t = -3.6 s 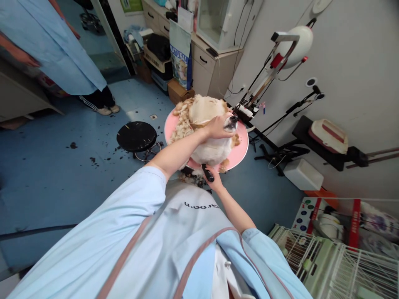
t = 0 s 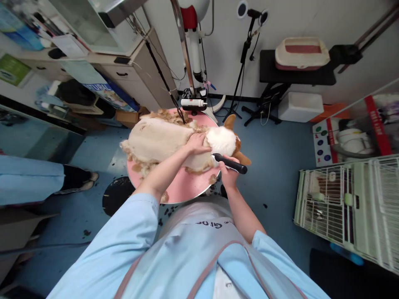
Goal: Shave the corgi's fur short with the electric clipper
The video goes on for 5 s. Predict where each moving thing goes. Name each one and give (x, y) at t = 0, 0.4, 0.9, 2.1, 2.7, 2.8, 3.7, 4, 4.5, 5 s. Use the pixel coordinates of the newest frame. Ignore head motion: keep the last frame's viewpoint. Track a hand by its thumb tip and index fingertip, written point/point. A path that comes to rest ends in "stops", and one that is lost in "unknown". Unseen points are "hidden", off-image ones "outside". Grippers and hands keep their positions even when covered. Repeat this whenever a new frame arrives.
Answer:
black electric clipper: (229, 163) (222, 164) (222, 159) (226, 180) (218, 182) (218, 182) (215, 175) (217, 172) (214, 171) (209, 173)
left hand: (209, 150)/(208, 136) (210, 148)/(208, 134) (211, 147)/(207, 136) (212, 154)/(210, 134) (213, 150)/(212, 137) (212, 150)/(212, 136) (213, 149)/(210, 138) (213, 147)/(209, 138) (213, 145)/(208, 138) (212, 142)/(207, 136)
right hand: (221, 161)/(228, 159) (215, 162)/(221, 159) (215, 158)/(219, 155) (218, 176)/(223, 173) (210, 180)/(216, 177) (212, 180)/(217, 179) (209, 174)/(214, 170) (211, 173)/(216, 170) (209, 172)/(213, 168) (204, 173)/(208, 169)

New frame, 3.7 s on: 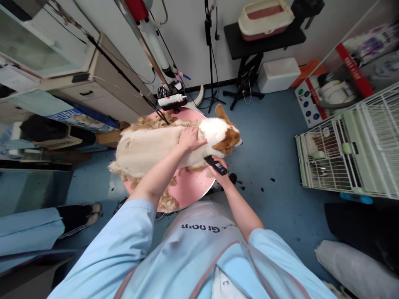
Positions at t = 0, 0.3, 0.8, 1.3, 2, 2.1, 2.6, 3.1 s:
black electric clipper: (216, 165) (218, 162) (215, 162) (210, 166) (206, 170) (201, 170) (207, 169) (222, 149)
left hand: (206, 140)/(200, 131) (206, 139)/(199, 131) (205, 136)/(198, 131) (203, 133)/(196, 129) (200, 134)/(192, 133) (200, 134)/(191, 133) (199, 136)/(187, 129) (198, 139)/(181, 130)
right hand: (210, 166)/(215, 161) (212, 165)/(216, 160) (210, 165)/(212, 159) (205, 168)/(208, 163) (198, 172)/(203, 166) (195, 173)/(200, 167) (202, 171)/(205, 166) (217, 151)/(220, 147)

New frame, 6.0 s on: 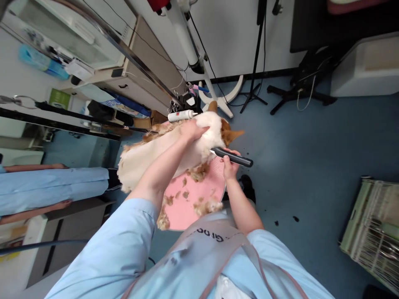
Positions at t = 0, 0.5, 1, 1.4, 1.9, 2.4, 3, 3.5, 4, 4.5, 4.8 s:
black electric clipper: (232, 157) (237, 166) (230, 152) (225, 142) (229, 140) (225, 140) (220, 141) (217, 149) (259, 182) (286, 175) (249, 179)
tan and white corgi: (175, 151) (179, 153) (179, 150) (179, 148) (177, 147) (177, 147) (177, 148) (176, 150) (172, 160) (167, 171) (164, 179)
left hand: (211, 127)/(199, 123) (218, 141)/(215, 121) (212, 131)/(204, 118) (210, 128)/(203, 118) stops
right hand: (224, 156)/(231, 153) (232, 163)/(237, 162) unknown

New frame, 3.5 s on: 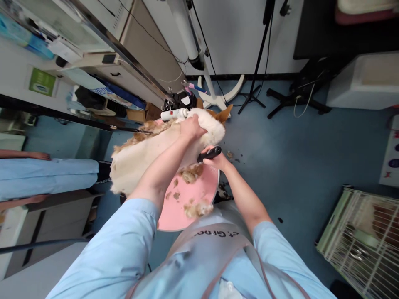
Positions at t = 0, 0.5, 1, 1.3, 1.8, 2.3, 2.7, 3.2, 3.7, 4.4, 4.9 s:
black electric clipper: (209, 154) (248, 191) (275, 189) (239, 190) (200, 240) (190, 235) (191, 233) (190, 228) (190, 225) (196, 232) (187, 237)
tan and white corgi: (167, 152) (162, 163) (157, 175) (153, 183) (150, 189) (151, 186) (154, 184) (152, 185) (150, 188) (149, 189) (147, 191)
right hand: (205, 161)/(203, 154) (245, 192)/(245, 186) (273, 194)/(269, 183) (234, 198)/(233, 187) (201, 242)/(190, 239) (194, 238)/(183, 232) (194, 232)/(184, 228) (193, 228)/(183, 223) (192, 228)/(182, 223) (197, 233)/(187, 229) (185, 239)/(178, 232)

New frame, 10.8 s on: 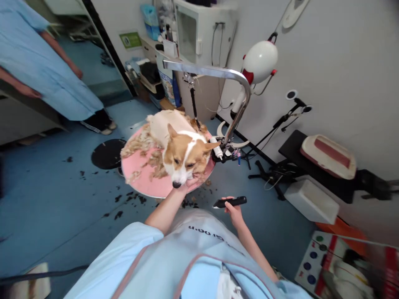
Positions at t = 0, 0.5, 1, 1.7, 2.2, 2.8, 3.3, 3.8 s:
black electric clipper: (230, 202) (217, 189) (214, 187) (209, 168) (207, 167) (212, 160) (215, 161) (215, 162)
tan and white corgi: hidden hidden (185, 150) (191, 146) (192, 143) (193, 142) (191, 144) (193, 146)
right hand: (225, 201)/(227, 199) (212, 191)/(213, 186) (210, 189)/(211, 184) (204, 169)/(207, 162) (201, 170)/(204, 163) (208, 167)/(208, 158) stops

